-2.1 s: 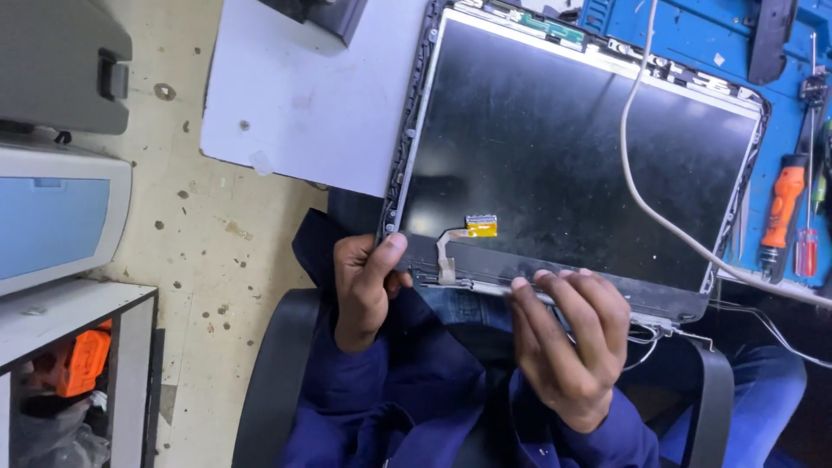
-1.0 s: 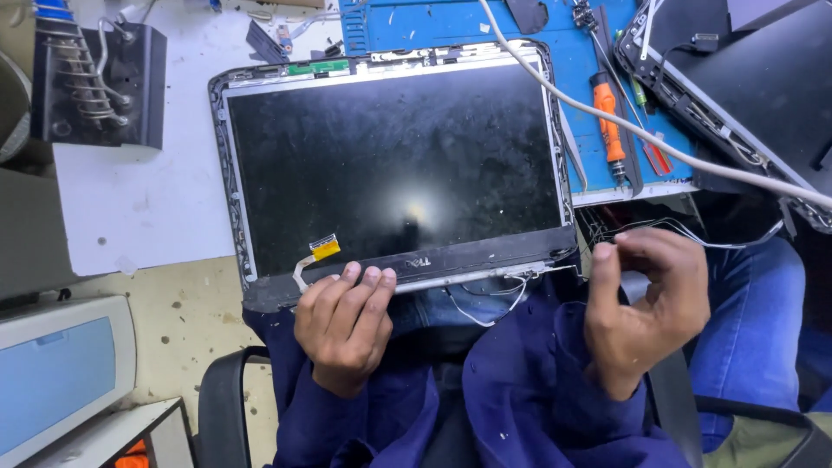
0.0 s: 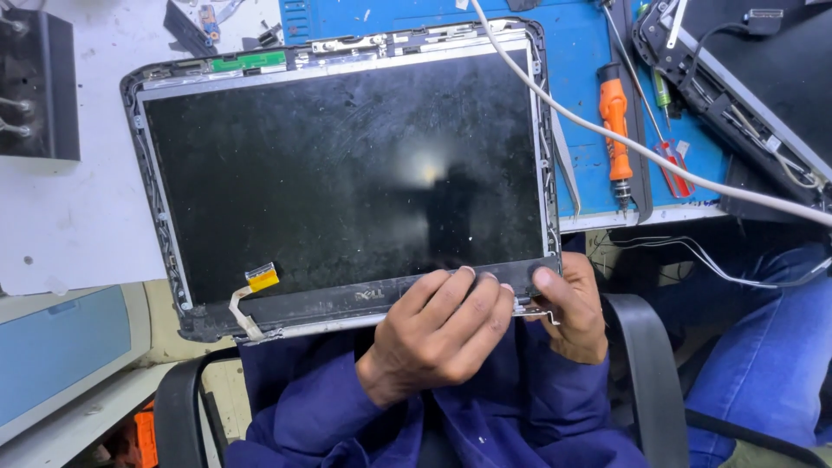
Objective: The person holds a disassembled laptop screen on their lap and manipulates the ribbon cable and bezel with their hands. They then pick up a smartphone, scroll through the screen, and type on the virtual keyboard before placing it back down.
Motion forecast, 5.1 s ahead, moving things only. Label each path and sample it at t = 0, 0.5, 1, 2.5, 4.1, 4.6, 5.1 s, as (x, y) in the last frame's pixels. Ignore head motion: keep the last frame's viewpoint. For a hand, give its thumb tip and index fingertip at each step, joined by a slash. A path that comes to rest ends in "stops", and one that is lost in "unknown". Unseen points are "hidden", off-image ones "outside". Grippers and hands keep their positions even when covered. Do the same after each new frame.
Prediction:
Dell laptop screen assembly: (348, 179) (325, 189) (324, 191) (237, 332) (372, 166) (452, 121) (452, 121)
left hand: (505, 299)/(505, 289) (505, 298)/(502, 293) (502, 298)/(506, 288) (513, 299)/(498, 321) unknown
right hand: (534, 273)/(532, 295) (519, 283)/(519, 274) (519, 268)/(508, 280) (536, 260)/(542, 293) (582, 189)/(529, 189) (581, 183)/(544, 183) (695, 293)/(647, 292)

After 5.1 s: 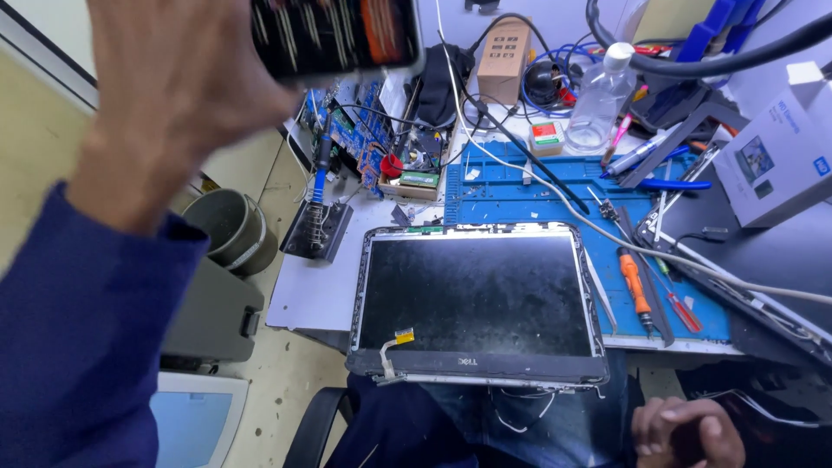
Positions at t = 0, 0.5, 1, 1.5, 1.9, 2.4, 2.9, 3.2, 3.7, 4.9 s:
smartphone in clear case: hidden (520, 349) (519, 370) (497, 389) (498, 391) (499, 391) (496, 395) (499, 393) (497, 370) (486, 370)
right hand: (702, 425)/(662, 421) (523, 450)/(526, 354) (551, 394)/(520, 351) (541, 380)/(498, 363) (547, 380)/(498, 365) (553, 379)/(495, 363) (552, 379)/(496, 364) (553, 376)/(494, 362) (553, 371)/(495, 344) (512, 404)/(490, 371)

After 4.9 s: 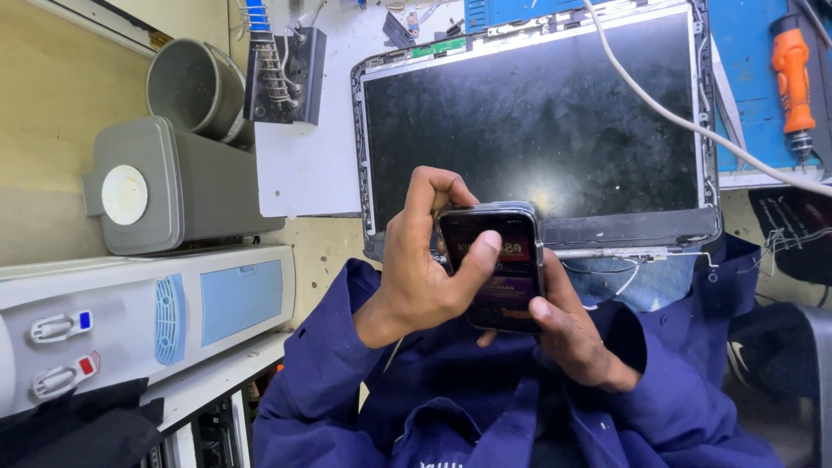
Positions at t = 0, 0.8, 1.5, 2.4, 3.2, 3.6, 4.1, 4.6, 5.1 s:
smartphone in clear case: (497, 268) (526, 255) stops
left hand: (493, 235)/(467, 205) (497, 279)/(497, 214) (500, 313)/(494, 228) (499, 312)/(493, 227) (498, 313)/(491, 228) (499, 312)/(491, 227) (499, 323)/(495, 230) (511, 329)/(503, 233) (510, 328)/(500, 232)
right hand: (533, 303)/(506, 255) (557, 326)/(545, 233) (557, 319)/(542, 239) (554, 318)/(539, 241) (554, 320)/(540, 241) (555, 319)/(538, 246) (554, 326)/(543, 246) (529, 314)/(553, 249) (552, 318)/(549, 242)

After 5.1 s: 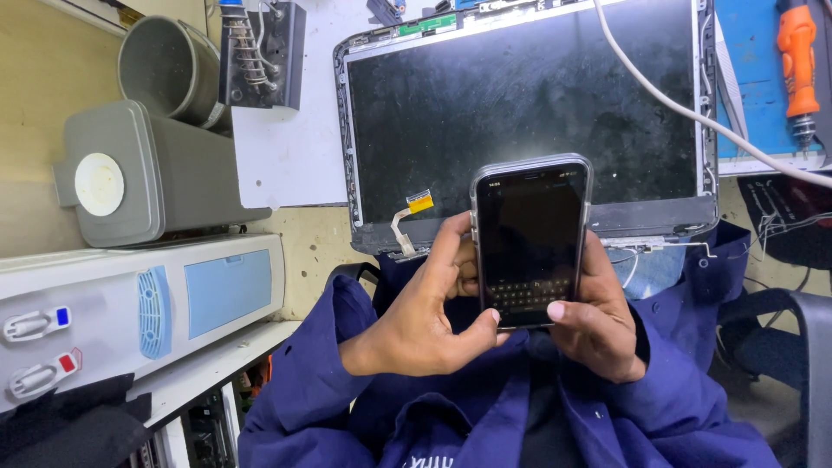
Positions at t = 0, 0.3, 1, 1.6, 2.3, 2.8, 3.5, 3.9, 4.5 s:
left hand: (508, 319)/(498, 219) (502, 315)/(496, 219) (504, 316)/(497, 219) (501, 317)/(497, 220) (514, 298)/(488, 219) (504, 309)/(496, 225) (507, 311)/(492, 223) (503, 313)/(493, 221) (503, 300)/(494, 223)
right hand: (550, 307)/(547, 229) (559, 298)/(542, 229) (543, 313)/(546, 230) (561, 307)/(541, 231) (549, 311)/(544, 240) (553, 294)/(554, 225) (545, 296)/(553, 233) (531, 313)/(553, 234) (556, 309)/(544, 235)

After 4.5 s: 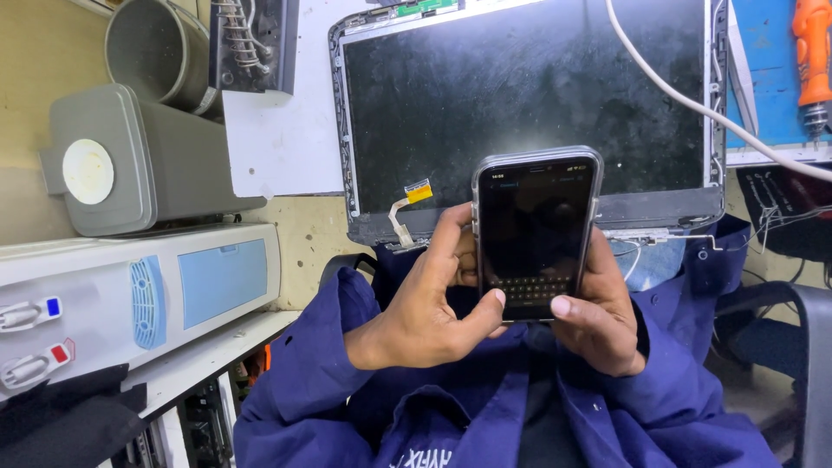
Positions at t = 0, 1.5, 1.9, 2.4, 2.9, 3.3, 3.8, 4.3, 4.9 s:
right hand: (560, 301)/(548, 225) (568, 292)/(545, 219) (573, 287)/(548, 224) (572, 284)/(546, 227) (535, 310)/(546, 225) (532, 308)/(547, 230) (533, 309)/(549, 224) (542, 305)/(549, 223) (534, 311)/(547, 226)

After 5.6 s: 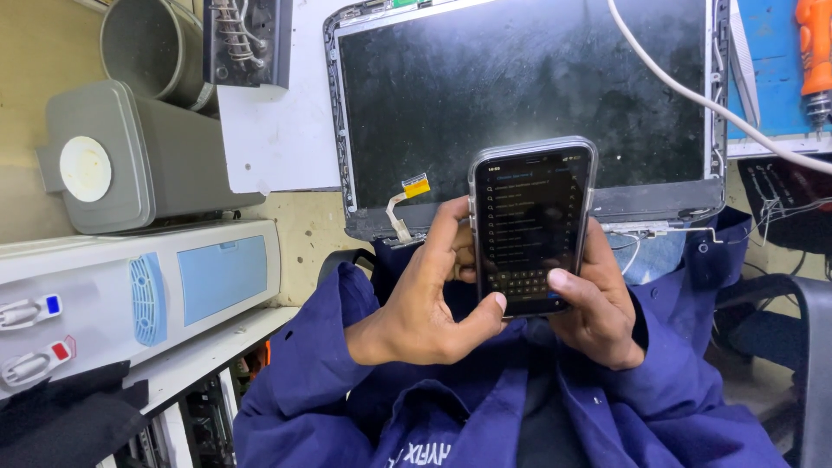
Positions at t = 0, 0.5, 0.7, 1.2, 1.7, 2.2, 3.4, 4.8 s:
smartphone in clear case: (532, 227) (535, 228) (534, 227) (532, 228) (506, 244) (481, 258) (491, 253) (492, 253)
left hand: (506, 296)/(498, 205) (503, 302)/(500, 210) (502, 296)/(499, 208) (507, 292)/(499, 205) (462, 255)/(432, 171) (443, 236)/(421, 197) (438, 240)/(435, 184) (442, 243)/(435, 184)
right hand: (558, 275)/(540, 217) (530, 289)/(554, 220) (536, 301)/(551, 220) (545, 307)/(549, 216) (526, 318)/(522, 224) (514, 327)/(504, 238) (533, 314)/(504, 227) (534, 314)/(510, 227)

